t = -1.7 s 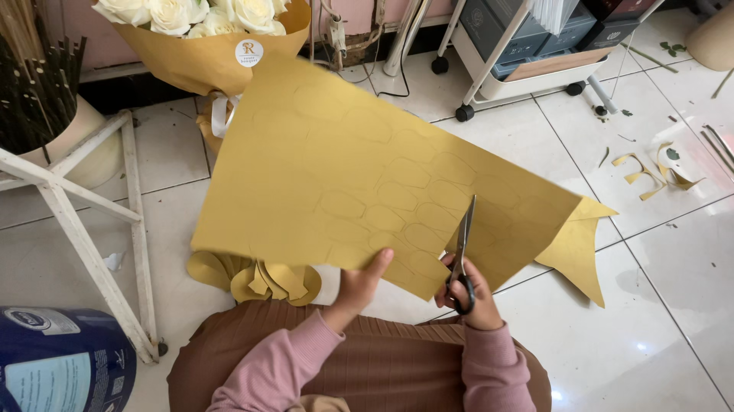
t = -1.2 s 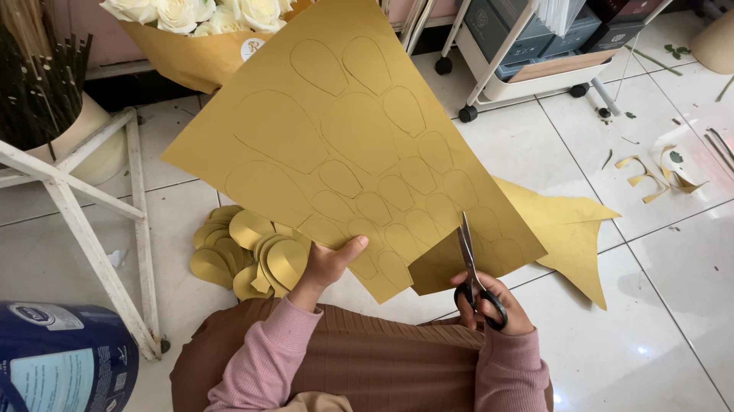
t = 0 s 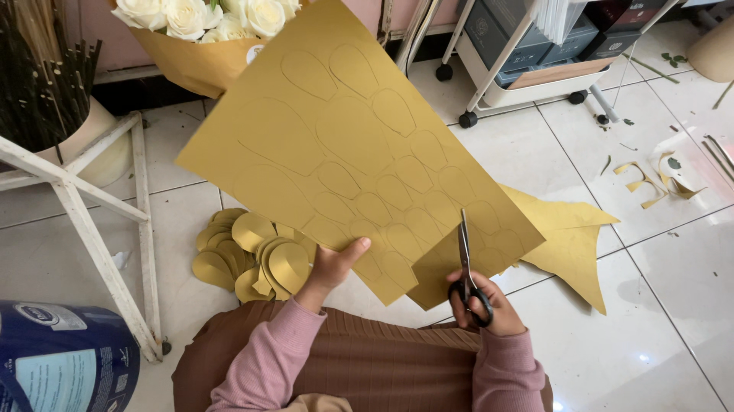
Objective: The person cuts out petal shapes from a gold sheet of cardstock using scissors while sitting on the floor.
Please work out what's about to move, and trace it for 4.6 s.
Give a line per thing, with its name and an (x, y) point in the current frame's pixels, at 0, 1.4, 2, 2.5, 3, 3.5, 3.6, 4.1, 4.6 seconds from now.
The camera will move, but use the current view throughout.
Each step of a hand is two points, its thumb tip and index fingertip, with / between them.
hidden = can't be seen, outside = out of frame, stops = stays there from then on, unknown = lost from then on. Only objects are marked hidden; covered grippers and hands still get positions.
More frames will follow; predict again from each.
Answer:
gold cardstock sheet with petal outlines: (344, 160) (387, 212) (381, 216) (374, 225) (375, 228) (377, 232) (380, 233) (353, 191) (336, 164)
black-handled scissors: (467, 272) (484, 265) (482, 268) (477, 268) (489, 213) (497, 214) (501, 215) (458, 242) (445, 254)
left hand: (366, 241)/(342, 261) (411, 281)/(390, 304) (413, 284)/(397, 306) (416, 290)/(403, 314) (420, 294)/(407, 317) (423, 297)/(408, 321) (423, 300)/(409, 325) (393, 267)/(385, 267) (377, 247)/(366, 226)
right hand: (473, 301)/(448, 280) (466, 282)/(459, 253) (463, 281)/(454, 255) (457, 276)/(452, 255) (457, 285)/(455, 268) (453, 257)/(454, 240) (453, 256)/(454, 239) (450, 254)/(450, 242) (422, 269)/(433, 250)

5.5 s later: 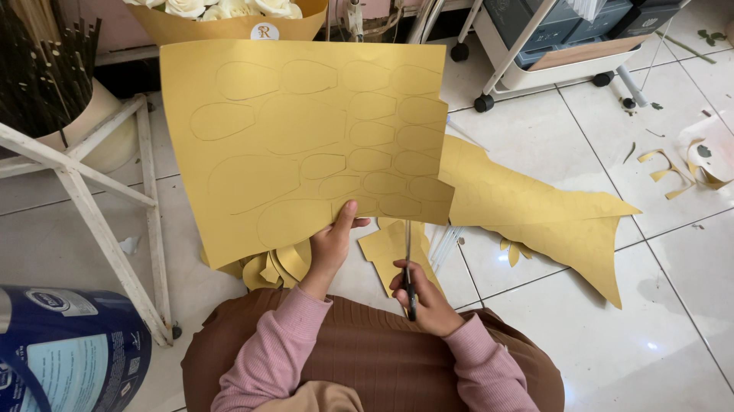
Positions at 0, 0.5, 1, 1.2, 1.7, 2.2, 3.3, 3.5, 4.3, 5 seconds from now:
gold cardstock sheet with petal outlines: (312, 140) (329, 150) (335, 147) (347, 154) (363, 162) (353, 166) (346, 164) (350, 165) (336, 167) (331, 165)
black-handled scissors: (408, 272) (389, 281) (411, 275) (416, 270) (407, 266) (408, 266) (405, 266) (407, 266) (403, 269) (402, 268)
left hand: (352, 227)/(345, 210) (363, 223)/(353, 206) (363, 233)/(356, 220) (371, 229)/(366, 217) (383, 232)/(383, 221) (382, 235)/(385, 224) (377, 236)/(379, 222) (381, 237)/(382, 224) (375, 231)/(375, 218) (372, 229)/(372, 215)
right hand: (397, 291)/(395, 263) (383, 305)/(381, 278) (407, 300)/(397, 274) (412, 296)/(399, 271) (404, 292)/(388, 267) (405, 293)/(388, 267) (403, 292)/(387, 268) (405, 292)/(388, 266) (396, 295)/(386, 271) (393, 295)/(388, 274)

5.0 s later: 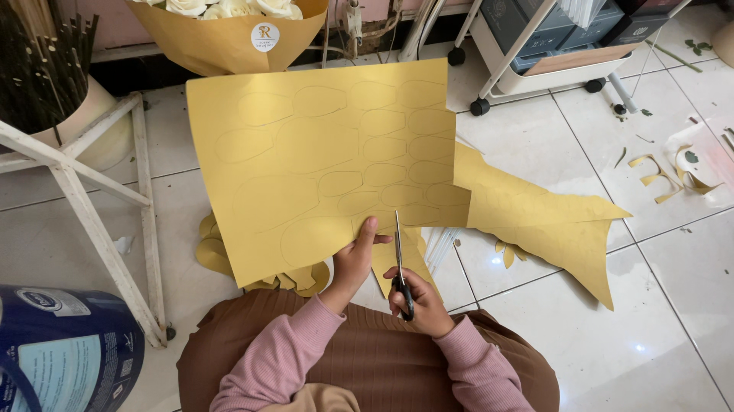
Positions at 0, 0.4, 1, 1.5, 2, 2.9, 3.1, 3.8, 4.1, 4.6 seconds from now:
gold cardstock sheet with petal outlines: (330, 166) (361, 155) (384, 159) (389, 155) (392, 155) (374, 160) (378, 157) (386, 177) (384, 180) (379, 179)
black-handled scissors: (400, 269) (422, 274) (445, 280) (444, 279) (441, 279) (442, 280) (440, 278) (428, 273) stops
left hand: (371, 230)/(371, 216) (375, 224)/(376, 213) (386, 236)/(382, 217) (387, 242)/(387, 224) (391, 244)/(392, 227) (371, 239)/(368, 217) (368, 225)/(362, 194) (385, 240)/(377, 217) (385, 240)/(383, 221) (387, 239)/(384, 220)
right hand: (391, 296)/(386, 275) (437, 298)/(405, 280) (467, 309)/(435, 270) (461, 310)/(437, 272) (455, 308)/(434, 270) (451, 307)/(436, 270) (451, 307)/(431, 267) (440, 304)/(406, 269) (433, 306)/(404, 270) (422, 302)/(404, 267)

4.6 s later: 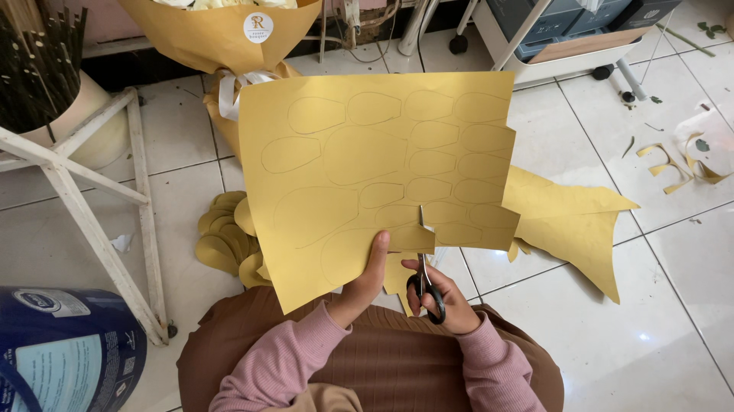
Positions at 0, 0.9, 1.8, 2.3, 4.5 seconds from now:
gold cardstock sheet with petal outlines: (376, 172) (375, 171) (399, 157) (386, 153) (383, 167)
black-handled scissors: (422, 269) (423, 267) (446, 269) (449, 271) (435, 267)
left hand: (385, 234)/(381, 215) (382, 231)/(380, 214) (375, 222)/(359, 189) (371, 227)/(360, 196) (364, 222)/(347, 199)
right hand: (422, 298)/(403, 262) (417, 295)/(406, 262) (474, 286)/(433, 255) (484, 287)/(433, 260) (466, 282)/(411, 263)

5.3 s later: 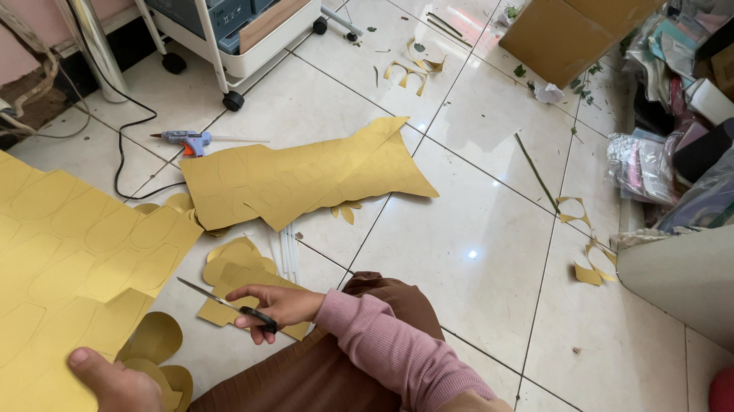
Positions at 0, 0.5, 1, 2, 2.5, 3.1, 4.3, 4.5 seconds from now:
gold cardstock sheet with petal outlines: (63, 280) (65, 275) (102, 263) (119, 239) (128, 240) (126, 244) (128, 245) (144, 239)
black-handled scissors: (235, 308) (241, 301) (267, 285) (245, 310) (252, 302) (256, 309) (257, 309) (240, 320)
left hand: (73, 361)/(45, 350) (81, 347)/(42, 345) (111, 335)/(93, 337) (162, 322)/(122, 320) (160, 323)/(114, 319) (162, 327)/(115, 323) (167, 323)/(129, 317) (198, 318)/(176, 309)
right hand: (237, 325)/(225, 302) (234, 314)/(239, 285) (298, 296)/(261, 264) (281, 316)/(238, 306) (292, 309)/(240, 305) (288, 318)/(249, 312) (289, 321)/(248, 310) (280, 323)/(226, 315)

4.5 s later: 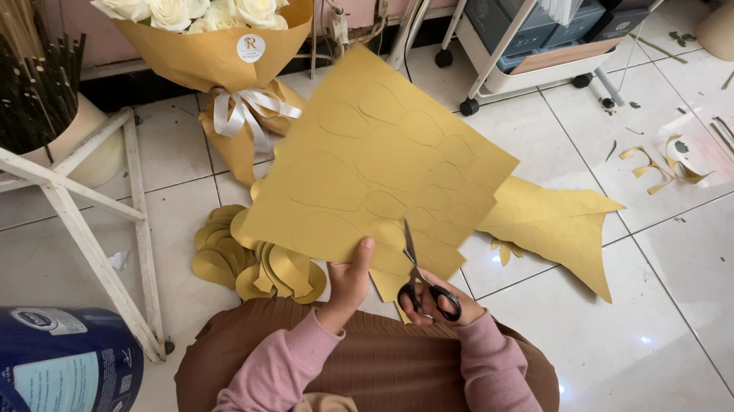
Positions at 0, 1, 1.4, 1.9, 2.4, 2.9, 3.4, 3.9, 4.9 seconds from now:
gold cardstock sheet with petal outlines: (378, 172) (417, 181) (433, 190) (443, 196) (446, 200) (440, 200) (437, 199) (447, 206) (451, 215)
black-handled scissors: (416, 272) (442, 269) (445, 277) (448, 283) (449, 284) (446, 281) (446, 277) (454, 288) (465, 236)
left hand: (371, 248)/(362, 232) (388, 252)/(396, 237) (396, 257)/(405, 253) (398, 259)/(408, 260) (399, 261)/(407, 257) (402, 259)/(414, 257) (402, 260)/(411, 259) (407, 268)/(417, 267) (420, 273)/(435, 276)
right hand: (446, 297)/(407, 262) (452, 282)/(426, 257) (441, 286)/(424, 263) (439, 289)/(427, 266) (440, 289)/(427, 276) (430, 279)/(419, 281) (430, 275)/(426, 284) (430, 279)/(438, 247) (443, 278)/(450, 242)

